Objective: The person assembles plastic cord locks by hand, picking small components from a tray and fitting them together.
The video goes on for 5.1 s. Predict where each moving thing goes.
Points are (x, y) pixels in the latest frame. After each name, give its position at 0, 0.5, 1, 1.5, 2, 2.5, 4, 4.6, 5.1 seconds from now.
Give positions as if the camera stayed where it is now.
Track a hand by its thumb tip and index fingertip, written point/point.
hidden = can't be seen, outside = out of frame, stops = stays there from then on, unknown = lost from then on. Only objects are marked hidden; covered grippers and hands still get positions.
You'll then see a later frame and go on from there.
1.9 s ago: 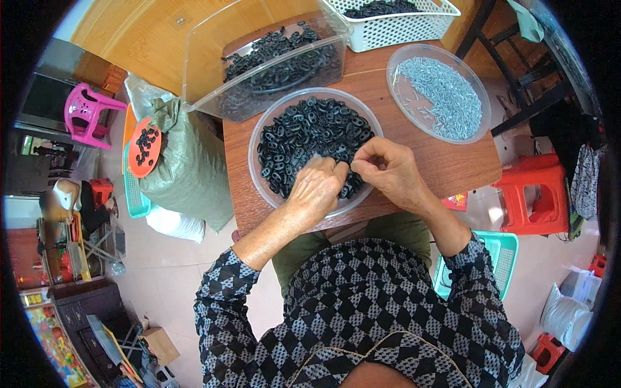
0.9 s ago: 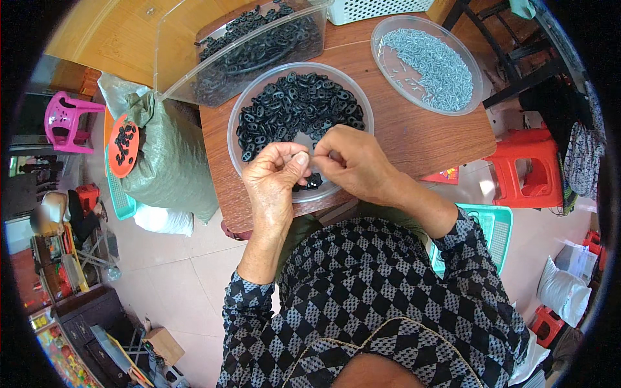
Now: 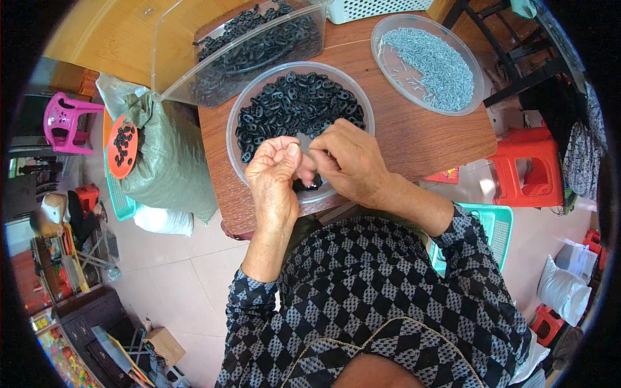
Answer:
small black cord lock plunger: (300, 153) (295, 151) (301, 144) (297, 151) (298, 156) (298, 157) (284, 155) (279, 157) (284, 157)
small metal spring: hidden hidden hidden (307, 152) (305, 155) (304, 156) (291, 153) stops
left hand: (292, 147)/(294, 143) (289, 146)/(294, 144) (296, 147)/(300, 153) (293, 151)/(298, 146) (296, 157)/(300, 153) (299, 160)/(303, 156) (280, 157)/(284, 151) (274, 159)/(277, 152) (281, 158)/(283, 152)
right hand: (318, 152)/(320, 152) (317, 149)/(320, 150) (311, 145)/(316, 143) (316, 155)/(320, 159) (310, 160)/(310, 157) (308, 159)/(310, 160) (331, 170)/(330, 166) (322, 180)/(318, 173) (309, 166)/(303, 149)

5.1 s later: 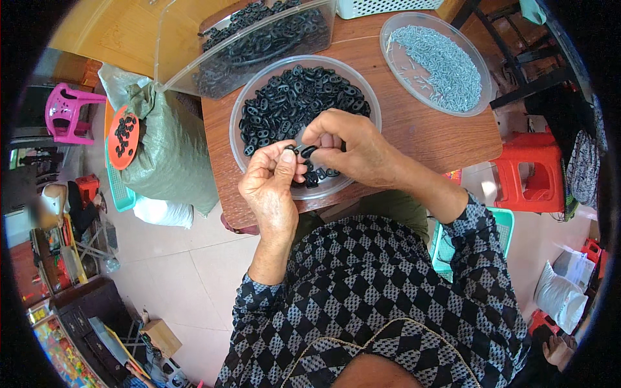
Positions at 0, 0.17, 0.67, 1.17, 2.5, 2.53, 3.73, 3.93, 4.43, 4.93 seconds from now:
small black cord lock plunger: (291, 149) (290, 145) (286, 142) (288, 142) (294, 150) (294, 150) (302, 148) (304, 147) (302, 148) (299, 152)
left hand: (288, 150)/(290, 144) (287, 147)/(289, 141) (285, 145)/(286, 138) (285, 144)/(285, 140) (293, 154)/(290, 145) (294, 154)/(290, 144) (306, 149)/(303, 132) (305, 149)/(305, 134) (298, 151)/(297, 134) (295, 159)/(289, 141)
right hand: (316, 159)/(311, 142) (312, 155)/(309, 141) (308, 156)/(305, 144) (308, 150)/(307, 147) (308, 143)/(301, 137) (308, 143)/(301, 138) (318, 149)/(315, 143) (319, 152)/(317, 142) (314, 162)/(317, 142) (311, 168)/(313, 155)

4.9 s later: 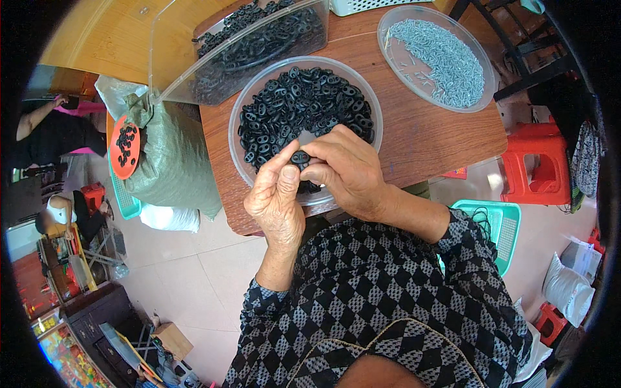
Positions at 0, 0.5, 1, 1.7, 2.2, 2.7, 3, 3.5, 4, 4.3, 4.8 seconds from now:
black oval cord lock housing: (301, 158) (303, 163) (322, 129) hidden hidden hidden hidden hidden hidden hidden hidden
left hand: (293, 168)/(286, 150) (292, 170)/(293, 157) (287, 159)/(284, 147) (325, 180)/(326, 164) (323, 156)/(327, 147) (329, 152)/(325, 142) (328, 155)/(326, 148) (317, 169)/(324, 159) (316, 171)/(316, 163) (304, 164)/(301, 158) (317, 150)/(313, 133)
right hand: (310, 176)/(311, 164) (306, 177)/(308, 161) (329, 137)/(337, 134) outside (388, 28)/(389, 28) (382, 78)/(378, 73) (393, 99)/(389, 94) (437, 75)/(433, 72) (414, 65)/(419, 67) (417, 73)/(419, 76) (336, 135)/(340, 141)

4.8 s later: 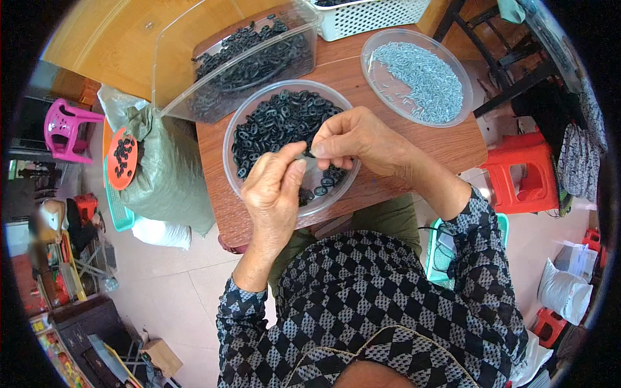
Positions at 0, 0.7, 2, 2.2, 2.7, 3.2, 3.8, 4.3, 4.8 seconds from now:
small black cord lock plunger: (308, 153) (293, 168) hidden hidden (289, 167) (281, 170) (271, 178) hidden hidden
left hand: (302, 164)/(298, 149) (290, 171)/(288, 169) (282, 166)/(280, 173) (285, 171)/(285, 176) (288, 174)/(288, 173) (281, 174)/(283, 171) (270, 181)/(268, 175) stops
right hand: (318, 150)/(322, 156) (296, 168)/(298, 171) (298, 169)/(296, 169) (299, 166)/(297, 167) (296, 162)/(299, 166) (305, 165)/(304, 161) (304, 171)/(303, 168) (305, 166)/(300, 162) (305, 174)/(305, 168)

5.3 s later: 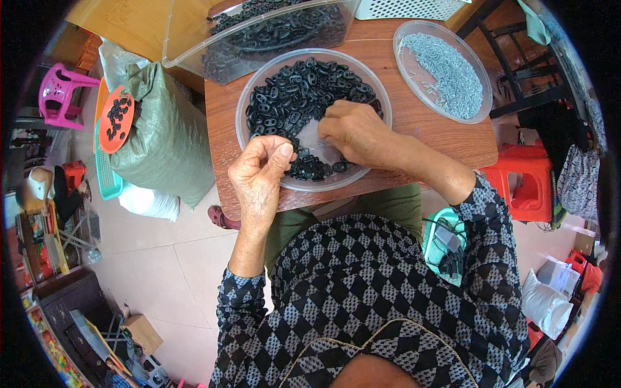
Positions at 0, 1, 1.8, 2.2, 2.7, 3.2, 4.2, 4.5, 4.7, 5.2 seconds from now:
left hand: (289, 146)/(288, 146) (301, 146)/(300, 144) (313, 148)/(312, 147) (312, 142)/(312, 148) (308, 143)/(307, 142) (312, 146)/(311, 141) (305, 141)/(301, 140) (304, 140)/(306, 146) (305, 141)/(305, 148) (311, 143)/(311, 152)
right hand: (331, 138)/(330, 136) (330, 146)/(328, 141) (325, 141)/(324, 142) (322, 141)/(322, 140) (325, 137)/(321, 141) (321, 136)/(321, 142) (312, 141)/(315, 146) (318, 147)/(321, 147) (322, 146)/(328, 144) (323, 146)/(328, 146)

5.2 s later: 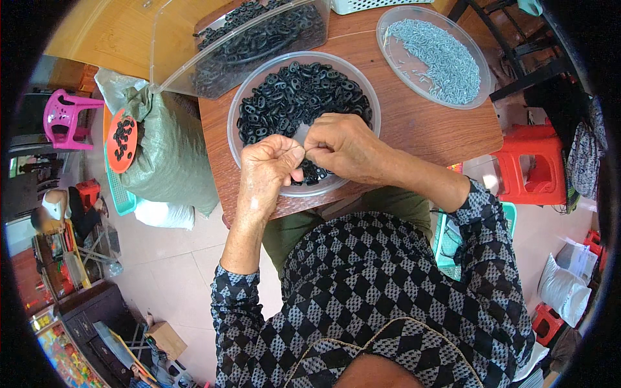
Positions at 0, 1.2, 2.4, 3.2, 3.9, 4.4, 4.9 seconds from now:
small black cord lock plunger: hidden (288, 146) (283, 149) (285, 148) (280, 142) (272, 153) (275, 155)
small metal spring: (305, 151) (296, 145) (289, 146) (291, 148) (284, 149) stops
left hand: (300, 149)/(301, 158) (287, 146)/(291, 141) (280, 149)/(284, 147) (285, 152)/(288, 150) (280, 144)/(280, 132) (272, 156)/(272, 147) (274, 159)/(276, 149)
right hand: (313, 151)/(317, 150) (305, 147)/(310, 150) (299, 149)/(299, 153) (298, 151)/(300, 155) (293, 137)/(293, 137) (334, 165)/(336, 159) (335, 166)/(334, 160)

